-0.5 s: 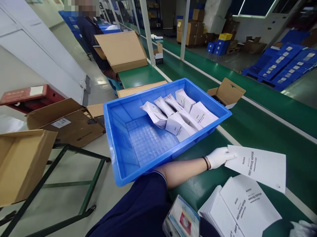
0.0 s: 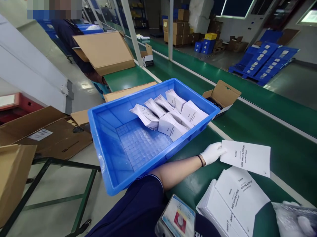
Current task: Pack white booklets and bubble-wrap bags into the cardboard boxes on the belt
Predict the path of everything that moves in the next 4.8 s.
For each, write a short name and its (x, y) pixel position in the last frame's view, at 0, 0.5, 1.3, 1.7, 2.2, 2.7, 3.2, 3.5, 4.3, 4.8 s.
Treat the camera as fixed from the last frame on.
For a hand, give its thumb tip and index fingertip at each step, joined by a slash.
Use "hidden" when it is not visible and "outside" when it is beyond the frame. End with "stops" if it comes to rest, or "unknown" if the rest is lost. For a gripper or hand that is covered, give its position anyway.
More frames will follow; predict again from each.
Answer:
white booklet: (246, 157) (244, 160) (235, 160) (237, 156) (252, 122) (272, 143) stops
bubble-wrap bag with dark part: hidden outside (229, 116) (236, 119) hidden hidden hidden hidden hidden hidden
white booklet: (242, 197) (242, 197) (242, 197) (242, 197) (242, 197) (242, 197) (242, 197) (242, 197) (242, 194) (237, 192)
left hand: (227, 151)/(230, 148) (228, 150)/(230, 145) (228, 152)/(233, 148) (223, 146)/(220, 136) (222, 140)/(223, 137) (233, 166)/(230, 167) (231, 187)/(233, 172) (232, 186)/(233, 172) (233, 183)/(233, 174) (232, 183)/(233, 174)

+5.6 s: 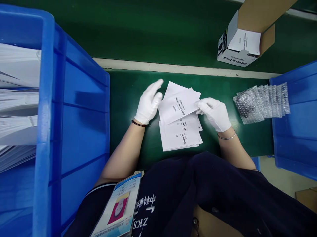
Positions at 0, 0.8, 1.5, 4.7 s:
white booklet: (181, 105) (156, 76) (158, 79) (165, 88)
bubble-wrap bag with dark part: (248, 106) (247, 104) (244, 103) (105, 25)
left hand: (164, 97)/(164, 84) (152, 85)/(147, 79) (152, 87)/(149, 81) (149, 89)/(143, 74)
right hand: (196, 104)/(195, 106) (245, 107)/(257, 100) (239, 112)/(246, 108) (116, 20)/(116, 17)

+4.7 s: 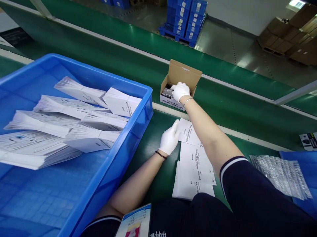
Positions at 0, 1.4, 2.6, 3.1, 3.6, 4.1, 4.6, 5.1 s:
white booklet: (189, 132) outside stops
white booklet: (196, 160) (196, 160) (194, 151) (205, 140) (196, 134) (188, 128) (184, 128) (188, 131)
bubble-wrap bag with dark part: (265, 172) (265, 172) (265, 172) (265, 172) (265, 172) (262, 165) (235, 158) (240, 160)
left hand: (178, 131)/(177, 119) (187, 142)/(184, 136) (188, 139)/(185, 130) (184, 135)/(179, 122) unknown
right hand: (172, 89)/(172, 88) (214, 158)/(210, 154) (205, 166)/(201, 159) (221, 154)/(216, 151) (229, 156)/(226, 152) (255, 171)/(265, 168) (232, 162)/(229, 149) (239, 158)/(230, 151)

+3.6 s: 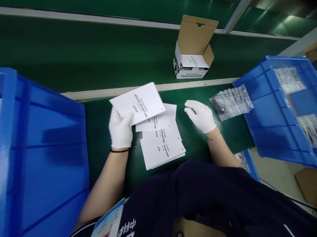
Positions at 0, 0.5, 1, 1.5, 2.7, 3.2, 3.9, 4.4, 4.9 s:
white booklet: (148, 104) (133, 102) (130, 103) (135, 105) stops
bubble-wrap bag with dark part: (220, 105) (219, 102) (191, 109) (196, 108) (193, 107) (193, 108) (193, 108) (193, 108) (154, 90)
right hand: (187, 110)/(185, 107) (216, 110)/(223, 104) (191, 113)/(188, 103) (195, 108)/(189, 104) (195, 103)/(189, 102) stops

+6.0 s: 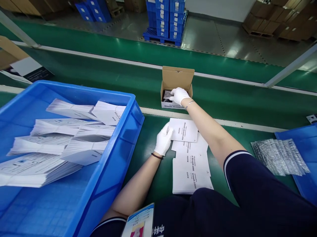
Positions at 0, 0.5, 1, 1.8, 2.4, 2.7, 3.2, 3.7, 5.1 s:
white booklet: (183, 130) (191, 98) (232, 110) stops
white booklet: (188, 147) (188, 147) (188, 147) (192, 145) (193, 142) (198, 135) (192, 133) (186, 131) (181, 123)
bubble-wrap bag with dark part: (264, 157) (264, 157) (264, 157) (264, 157) (264, 157) (264, 157) (264, 157) (259, 146) (228, 136)
left hand: (173, 128)/(172, 120) (165, 123)/(168, 118) (176, 135)/(172, 124) (178, 136)/(179, 130) (178, 134)/(180, 130) (175, 130)/(176, 126) unknown
right hand: (169, 98)/(170, 94) (187, 107)/(179, 102) (192, 119)/(192, 110) (194, 155)/(189, 142) (194, 152)/(187, 141) (201, 140)/(193, 131) (253, 141)/(256, 138) (257, 153)/(260, 151) (228, 136)/(228, 130)

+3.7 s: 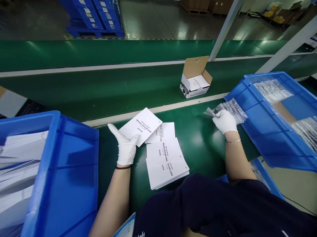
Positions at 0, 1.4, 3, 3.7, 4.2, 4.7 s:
white booklet: (141, 127) (133, 121) (145, 125) (148, 126) (148, 125) (132, 120)
bubble-wrap bag with dark part: (212, 113) (186, 115) (184, 117) (91, 83) (113, 92) (128, 91)
left hand: (142, 133)/(107, 123) (131, 130)/(127, 122) (137, 131)/(136, 125) (137, 131)/(138, 124) (138, 130)/(138, 123) (123, 127)/(123, 118)
right hand: (214, 118)/(216, 116) (187, 115)/(186, 109) (185, 118)/(182, 111) (108, 83)/(99, 77) (122, 94)/(121, 91) (136, 128)/(129, 128)

